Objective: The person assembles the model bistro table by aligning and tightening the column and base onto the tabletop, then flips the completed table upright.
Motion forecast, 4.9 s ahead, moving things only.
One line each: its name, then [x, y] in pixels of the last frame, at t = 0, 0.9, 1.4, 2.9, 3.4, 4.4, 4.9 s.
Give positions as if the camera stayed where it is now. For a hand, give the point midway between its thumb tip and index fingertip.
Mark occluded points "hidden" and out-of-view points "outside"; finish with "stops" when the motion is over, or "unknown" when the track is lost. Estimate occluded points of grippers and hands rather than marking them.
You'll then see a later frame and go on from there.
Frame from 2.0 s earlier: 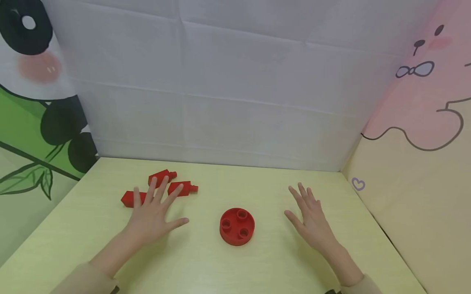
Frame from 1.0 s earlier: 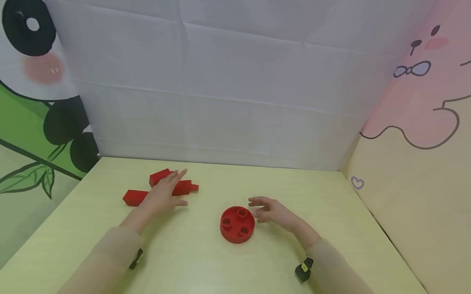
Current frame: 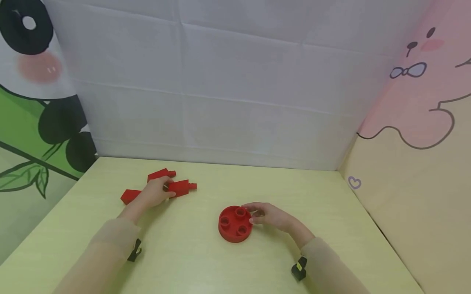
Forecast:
red table leg with threaded tip: [180, 188] [183, 185] [200, 186] [226, 215] stops
left hand: [169, 187] [175, 180] [193, 180] [225, 213] [227, 213] [216, 208] [219, 203]

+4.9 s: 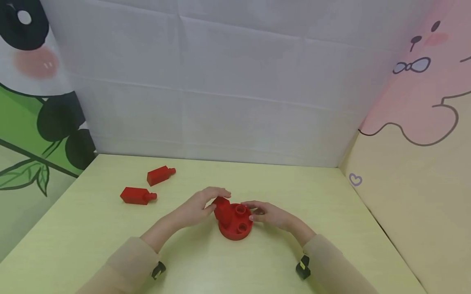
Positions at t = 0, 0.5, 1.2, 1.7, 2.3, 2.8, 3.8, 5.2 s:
left hand: [218, 201] [218, 200] [223, 200] [225, 199] [229, 198] [229, 203] [230, 207] [226, 213]

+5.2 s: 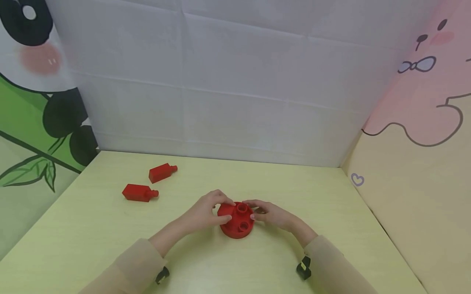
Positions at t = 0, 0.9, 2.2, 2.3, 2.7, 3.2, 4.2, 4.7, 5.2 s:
round red tabletop with three sockets: [237, 220] [237, 220] [236, 221] [236, 221] [236, 221] [236, 221] [237, 216] [237, 210] [236, 209]
red table leg with threaded tip: [226, 213] [224, 211] [223, 210] [223, 210] [223, 210] [223, 210] [228, 209] [236, 210] [240, 209]
red table leg with threaded tip: [140, 193] [140, 193] [140, 193] [140, 193] [140, 193] [140, 193] [142, 193] [151, 192] [159, 190]
left hand: [226, 211] [221, 201] [218, 201] [213, 198] [185, 191] [145, 190] [131, 191] [140, 188] [150, 185]
right hand: [239, 209] [239, 209] [240, 207] [240, 204] [227, 201] [212, 201] [217, 206] [226, 207] [232, 209]

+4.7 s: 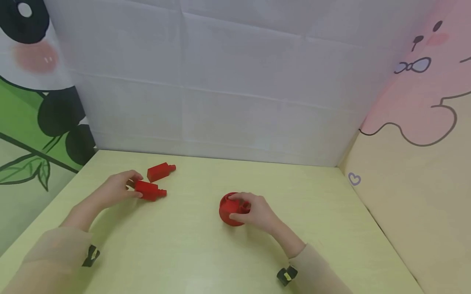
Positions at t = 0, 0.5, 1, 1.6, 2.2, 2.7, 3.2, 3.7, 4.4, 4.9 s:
red table leg with threaded tip: [233, 209] [237, 208] [242, 207] [242, 206] [245, 204] [248, 201] stops
red table leg with threaded tip: [149, 191] [156, 189] [173, 183] [204, 183] [219, 189] [225, 194] [229, 196] stops
left hand: [138, 187] [148, 184] [169, 177] [200, 177] [218, 182] [225, 189] [229, 192] [228, 192] [230, 194] [230, 196]
right hand: [223, 206] [229, 208] [234, 207] [228, 204] [234, 201] [239, 197] stops

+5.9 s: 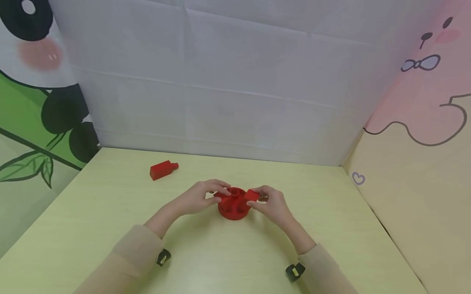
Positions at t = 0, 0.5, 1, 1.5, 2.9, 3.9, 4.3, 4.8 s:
left hand: [219, 195] [221, 192] [221, 194] [220, 190] [223, 186] [227, 192] [227, 194] [229, 189]

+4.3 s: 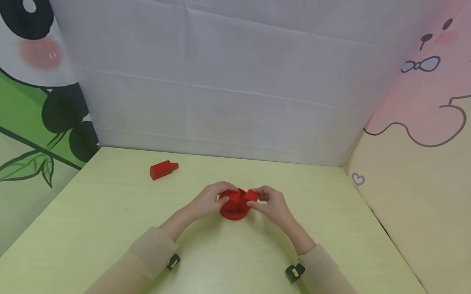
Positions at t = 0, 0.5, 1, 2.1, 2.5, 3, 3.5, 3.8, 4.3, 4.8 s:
left hand: [227, 194] [230, 189] [229, 193] [220, 196] [222, 193] [219, 196] [219, 196] [218, 196] [186, 174] [162, 168]

